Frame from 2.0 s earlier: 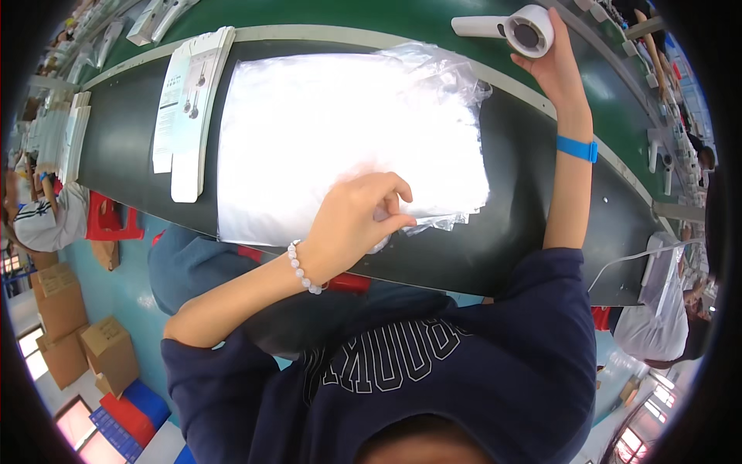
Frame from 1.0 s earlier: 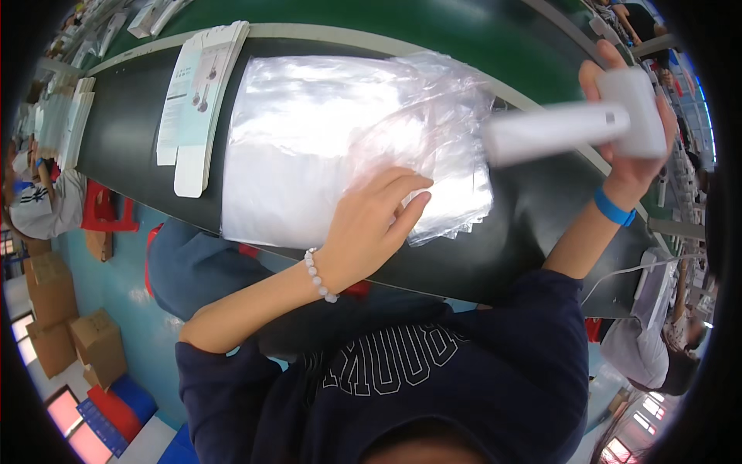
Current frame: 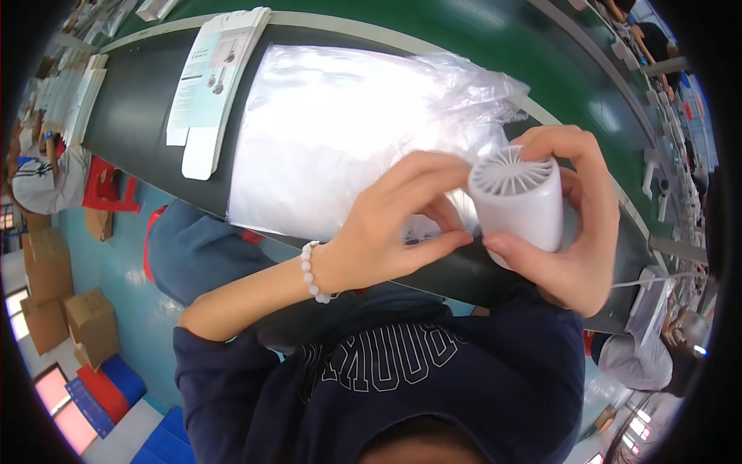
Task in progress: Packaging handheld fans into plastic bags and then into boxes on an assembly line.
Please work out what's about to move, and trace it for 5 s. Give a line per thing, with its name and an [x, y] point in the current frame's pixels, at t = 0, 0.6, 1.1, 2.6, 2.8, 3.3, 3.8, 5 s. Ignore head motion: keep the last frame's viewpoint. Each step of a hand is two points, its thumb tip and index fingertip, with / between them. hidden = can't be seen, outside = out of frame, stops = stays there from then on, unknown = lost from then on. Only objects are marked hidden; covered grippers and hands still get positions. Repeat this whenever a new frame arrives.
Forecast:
white handheld fan: [510, 203] [479, 195] [462, 171] [504, 30] [507, 26] outside stops
clear plastic bag: [452, 162] [414, 156] [425, 182] [500, 31] [500, 29] outside stops
printed fan box: [215, 89] [215, 89] [215, 89] [219, 43] [248, 34] [308, 47] [313, 44] [394, 67]
left hand: [451, 239]/[469, 172] [452, 245]/[489, 159] [426, 211]/[446, 83] [253, 62]/[184, 9] [280, 68]/outside [321, 110]/[314, 12] [323, 111]/[328, 27] [392, 134]/[376, 45]
right hand: [499, 247]/[527, 147] [468, 215]/[504, 145] [434, 213]/[438, 109] [490, 28]/[527, 15] [495, 25]/[531, 9] [412, 34]/outside [401, 54]/[390, 1] [490, 85]/outside

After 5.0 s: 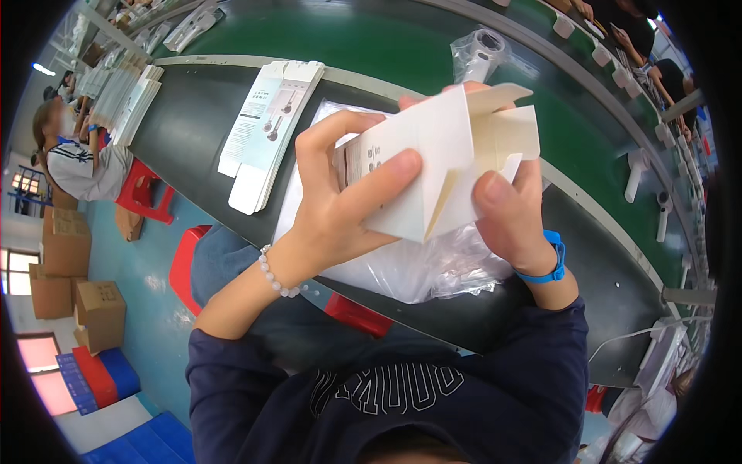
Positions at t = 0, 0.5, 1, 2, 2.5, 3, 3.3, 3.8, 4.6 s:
white handheld fan: [636, 173] [636, 173] [636, 173] [636, 173] [636, 173] [636, 173] [636, 173] [622, 164] [591, 190]
printed fan box: [429, 162] [416, 191] [395, 200] [383, 210] [375, 172] [336, 11] [353, 22] [308, 49] [308, 49]
left hand: [423, 201]/[418, 145] [411, 220]/[437, 199] [415, 222]/[433, 234] [394, 227]/[398, 234] [369, 192]/[387, 161] [312, 33]/[330, 9] [330, 54]/[345, 30] [429, 318]/[445, 314] [445, 302]/[462, 281]
right hand: [490, 185]/[451, 81] [455, 215]/[410, 119] [426, 225]/[403, 144] [438, 222]/[427, 180] [446, 218]/[422, 153] [633, 94]/[647, 84] [584, 109]/[606, 103] [590, 111]/[606, 103] [609, 95]/[616, 94]

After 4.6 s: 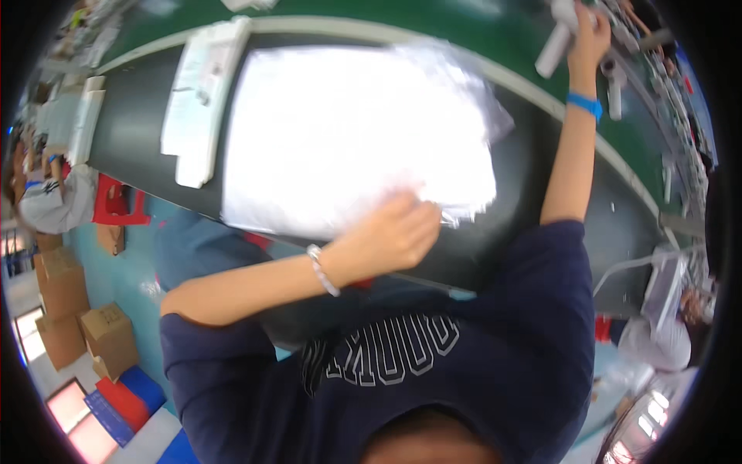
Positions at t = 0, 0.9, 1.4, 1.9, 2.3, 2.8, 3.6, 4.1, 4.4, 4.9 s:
white handheld fan: [560, 35] [565, 52] [562, 66] [574, 105] [539, 191] [486, 155] [454, 139] [490, 2] [480, 13] [456, 1]
clear plastic bag: [400, 157] [391, 142] [419, 145] [425, 144] [427, 146] [441, 157] [445, 147] [491, 5] [479, 15] [455, 4]
printed fan box: [203, 99] [203, 99] [203, 99] [203, 99] [203, 99] [203, 99] [203, 99] [203, 99] [214, 93] [221, 45]
left hand: [421, 242]/[436, 216] [426, 188]/[418, 167] [431, 178]/[429, 173] [432, 195]/[436, 180] [427, 185]/[443, 154] [456, 209]/[466, 119] [443, 191]/[460, 78] [212, 72]/[191, 37] [240, 92]/[193, 55] [250, 72]/[189, 15]
right hand: [578, 8]/[586, 8] [605, 57]/[589, 48] [598, 66]/[577, 58] [646, 109]/[594, 53] [632, 208]/[575, 111] [509, 155]/[504, 105] [457, 194]/[491, 88] outside outside outside

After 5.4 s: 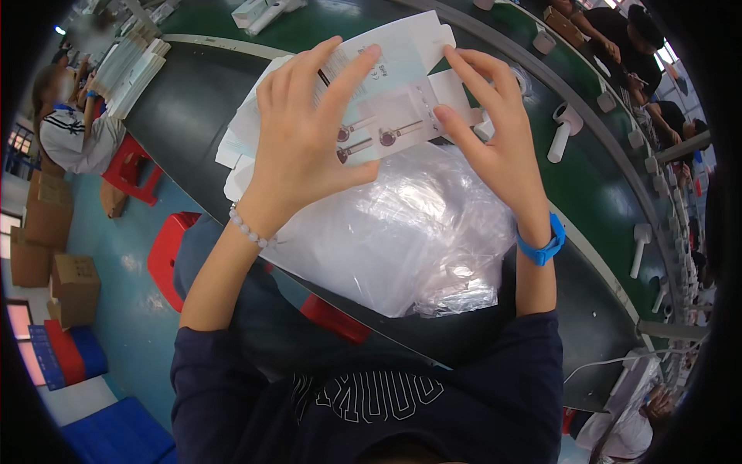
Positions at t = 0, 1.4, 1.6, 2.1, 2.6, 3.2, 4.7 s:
white handheld fan: [563, 131] [563, 131] [563, 131] [563, 131] [563, 131] [563, 131] [477, 61]
printed fan box: [371, 104] [425, 109] [414, 120] [398, 175] [369, 186] [367, 160] [354, 20]
left hand: [365, 152]/[372, 56] [416, 177]/[408, 78] [418, 193]/[397, 79] [405, 194]/[438, 170] [380, 192]/[405, 194] [392, 187]/[366, 164] [350, 66]/[368, 29]
right hand: [444, 116]/[441, 60] [528, 138]/[490, 55] [489, 133]/[472, 61] [429, 175]/[419, 85] [469, 173]/[397, 100] [437, 182]/[432, 146] [480, 51]/[502, 32]

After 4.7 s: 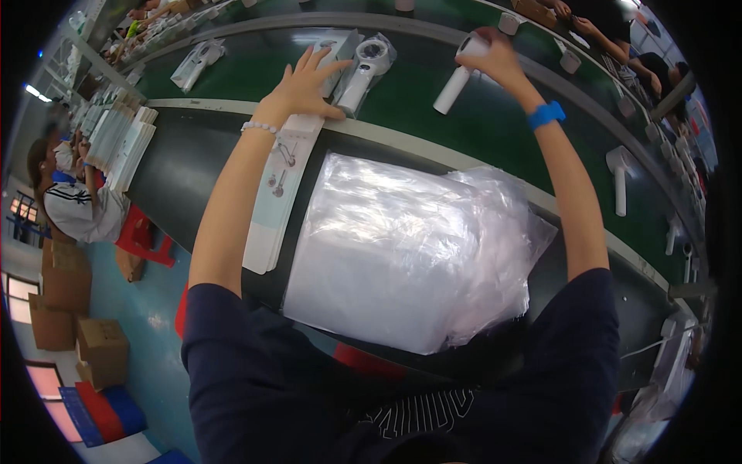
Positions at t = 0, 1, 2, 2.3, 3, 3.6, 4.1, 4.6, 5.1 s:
white handheld fan: [461, 72] [598, 214] [574, 298] [570, 281] [546, 277] [549, 310] [550, 301] [486, 270] [456, 81]
clear plastic bag: hidden [458, 279] [462, 279] [471, 273] [486, 282] [483, 293] [505, 292] [479, 300] [457, 85]
printed fan box: [330, 60] [245, 63] stops
left hand: [337, 107]/[346, 64] [452, 347]/[481, 335] [464, 322]/[470, 314] [468, 303]/[480, 288] [493, 308]/[520, 265] [515, 348]/[554, 276] [518, 341]/[570, 294] [503, 293]/[521, 169] [294, 167]/[261, 123]
right hand: [462, 62]/[479, 35] [613, 207]/[627, 171] [576, 303]/[591, 236] [566, 278]/[591, 233] [562, 266]/[555, 225] [558, 318]/[572, 264] [534, 301]/[559, 225] [516, 311]/[446, 259] [464, 43]/[436, 35]

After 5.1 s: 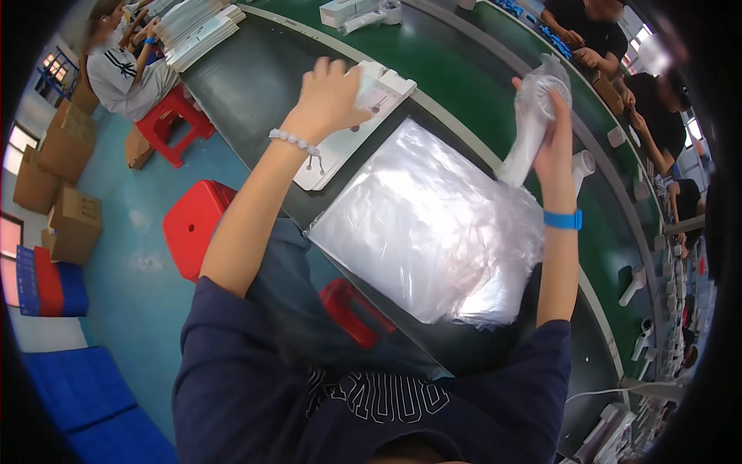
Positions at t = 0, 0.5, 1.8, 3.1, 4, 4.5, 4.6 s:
white handheld fan: [534, 118] [517, 126] [511, 76] stops
clear plastic bag: [532, 122] [515, 129] [512, 74] stops
printed fan box: [354, 118] [354, 119] [496, 138] [504, 217] [495, 207] [496, 141] [479, 95]
left hand: [382, 117]/[368, 68] [378, 139]/[354, 72] [444, 143]/[468, 119] [459, 214]/[496, 218] [474, 221]/[505, 190] [447, 152]/[505, 127] [432, 122]/[498, 99]
right hand: [555, 96]/[535, 79] [513, 98]/[541, 103] [565, 158]/[589, 109] [553, 213]/[516, 135] [514, 209]/[530, 173] [571, 206]/[575, 160] [603, 172]/[598, 129]

